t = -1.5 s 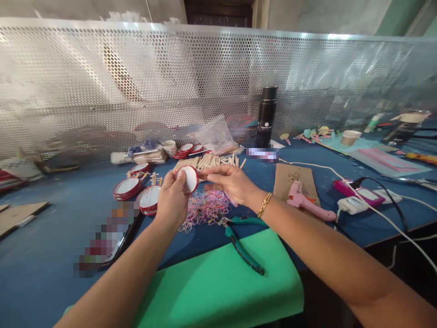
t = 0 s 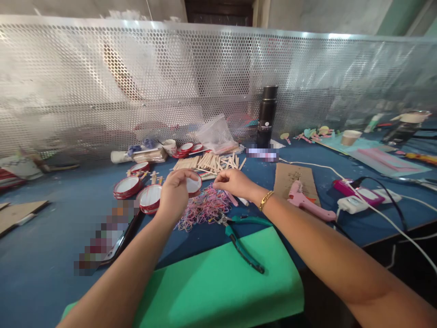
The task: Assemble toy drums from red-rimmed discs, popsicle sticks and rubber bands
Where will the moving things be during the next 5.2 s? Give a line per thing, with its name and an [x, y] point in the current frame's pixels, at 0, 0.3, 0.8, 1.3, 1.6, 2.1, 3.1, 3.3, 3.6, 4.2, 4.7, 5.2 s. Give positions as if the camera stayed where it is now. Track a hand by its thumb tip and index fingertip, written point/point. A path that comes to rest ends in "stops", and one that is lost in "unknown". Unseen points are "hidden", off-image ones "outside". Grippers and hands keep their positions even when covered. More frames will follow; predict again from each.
red-rimmed white disc: [192, 185] hidden hidden hidden hidden [197, 185] hidden hidden hidden [196, 182] [206, 188] [207, 186]
left hand: [192, 176]/[196, 178] [209, 183]/[206, 182] [204, 181]/[206, 184] [203, 182]/[205, 189] [203, 187]/[208, 185] [193, 180]/[203, 177] [209, 183]/[209, 187] [204, 184]/[206, 189] [199, 182]/[199, 186] [209, 181]/[199, 173] [215, 181]/[207, 183] [212, 178]/[209, 179]
right hand: [212, 187]/[216, 189] [209, 184]/[215, 184] [212, 178]/[219, 182] [212, 176]/[218, 178] [214, 177]/[218, 179] [217, 189]/[218, 192] [210, 183]/[214, 187] [209, 185]/[212, 188] [206, 189]/[207, 194] [206, 204]/[204, 170] [204, 204]/[202, 177] [203, 207]/[203, 176]

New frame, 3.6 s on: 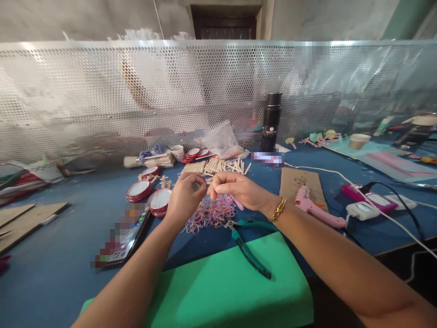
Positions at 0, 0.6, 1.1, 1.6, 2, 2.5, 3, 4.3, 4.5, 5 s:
red-rimmed white disc: hidden [203, 186] [213, 191] [214, 190] [210, 187] [198, 179] [194, 177] [199, 180] [202, 183] [211, 178]
left hand: [206, 185]/[205, 189] [215, 185]/[206, 176] [221, 184]/[213, 187] [219, 181]/[215, 182] [215, 179]/[212, 178] [200, 171]/[196, 173] [197, 178]/[191, 168] [203, 182]/[198, 165] [203, 183]/[203, 167] [220, 187]/[218, 184]
right hand: [213, 192]/[214, 197] [213, 207]/[211, 174] [211, 207]/[209, 180] [209, 210]/[209, 180] [210, 203]/[211, 182] [216, 184]/[217, 183] [218, 197]/[208, 197] [231, 193]/[228, 196] [227, 187]/[226, 189] [220, 185]/[221, 186]

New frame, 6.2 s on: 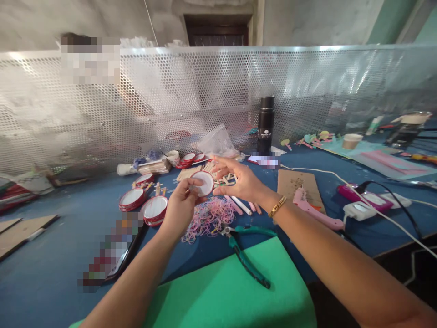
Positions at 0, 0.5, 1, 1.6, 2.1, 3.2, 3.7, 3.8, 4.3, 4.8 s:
red-rimmed white disc: [202, 184] [212, 197] [213, 197] [214, 196] [207, 191] [196, 189] [206, 192] [204, 190] [197, 187] [207, 189]
thin pink rubber band: hidden hidden hidden hidden hidden [215, 200] [213, 191] [213, 193] [206, 194] [212, 188]
left hand: [206, 187]/[201, 188] [216, 191]/[207, 194] [217, 190]/[212, 196] [217, 191]/[214, 193] [207, 186]/[205, 190] [197, 189]/[193, 176] [214, 196]/[213, 194] [216, 197]/[214, 196] [201, 194]/[201, 199] [212, 191]/[208, 193]
right hand: [211, 197]/[208, 160] [207, 221]/[203, 186] [210, 222]/[206, 187] [205, 227]/[199, 186] [205, 208]/[206, 186] [218, 200]/[216, 202] [214, 194]/[216, 195] [214, 195]/[216, 194] [212, 201]/[215, 202] [213, 191]/[204, 169]

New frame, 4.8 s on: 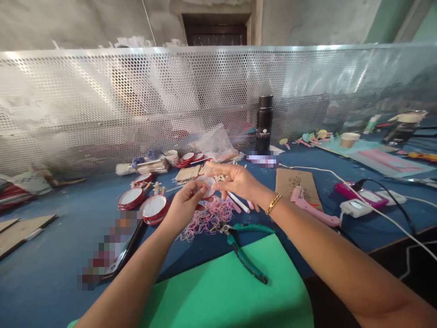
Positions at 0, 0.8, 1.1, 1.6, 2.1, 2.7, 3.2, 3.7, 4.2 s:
red-rimmed white disc: [206, 187] [208, 182] [208, 183] [208, 185] [210, 188] [212, 190] [207, 188] [212, 189] [218, 192]
left hand: [211, 188]/[207, 190] [215, 195]/[201, 174] [213, 196]/[199, 177] [212, 198]/[202, 175] [213, 202]/[209, 178] [211, 187]/[204, 197] [209, 188]/[199, 198] [211, 192]/[205, 196] [215, 192]/[213, 193]
right hand: [212, 188]/[203, 166] [215, 176]/[215, 161] [214, 178]/[213, 163] [213, 182]/[207, 171] [214, 185]/[207, 179] [215, 185]/[209, 174] [210, 209]/[213, 172] [202, 218]/[204, 179] [200, 226]/[197, 192]

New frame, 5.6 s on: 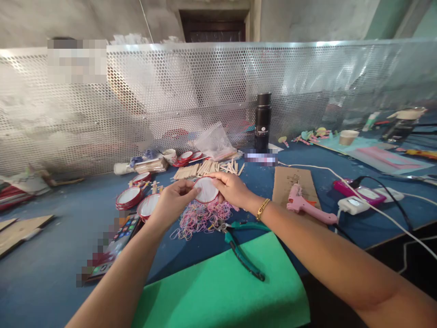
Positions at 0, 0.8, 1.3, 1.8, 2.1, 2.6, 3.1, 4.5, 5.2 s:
red-rimmed white disc: [206, 190] [210, 185] [209, 190] [209, 190] [210, 184] [214, 181] [218, 176] [208, 190] [208, 189]
left hand: [207, 190]/[199, 193] [214, 200]/[204, 177] [213, 202]/[208, 181] [211, 202]/[207, 186] [212, 197]/[203, 197] [211, 192]/[209, 204] [210, 194]/[216, 190] [194, 188]/[197, 181] [197, 193]/[198, 193]
right hand: [209, 182]/[201, 180] [213, 177]/[206, 176] [212, 180]/[205, 181] [214, 180]/[206, 179] [217, 176]/[208, 176] [219, 174]/[213, 174] [225, 169]/[218, 168] [212, 180]/[203, 179] [212, 181]/[204, 180]

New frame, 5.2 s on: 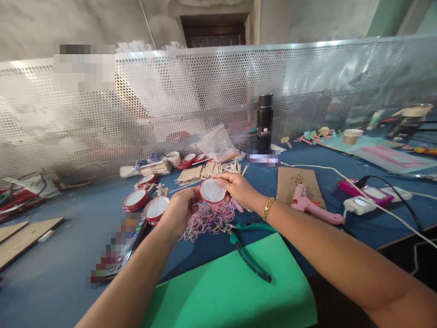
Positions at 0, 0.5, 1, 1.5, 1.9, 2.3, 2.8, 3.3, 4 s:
red-rimmed white disc: [212, 190] [215, 182] [210, 183] [211, 183] [207, 186] [214, 174] [190, 195] stops
wooden popsicle stick: hidden hidden hidden hidden hidden hidden hidden [237, 166] [209, 172]
left hand: [201, 194]/[202, 194] [210, 184]/[208, 174] [208, 187]/[205, 170] [216, 194]/[211, 173] [206, 184]/[203, 176] [167, 171]/[167, 167] [162, 173]/[165, 170] [179, 176]/[184, 175] [205, 181]/[209, 183]
right hand: [216, 182]/[208, 181] [221, 172]/[213, 169] [212, 195]/[204, 168] [212, 197]/[206, 172] [212, 188]/[208, 178] [220, 175]/[216, 173] [199, 187]/[196, 186] [241, 171]/[240, 173] [217, 180]/[221, 185]

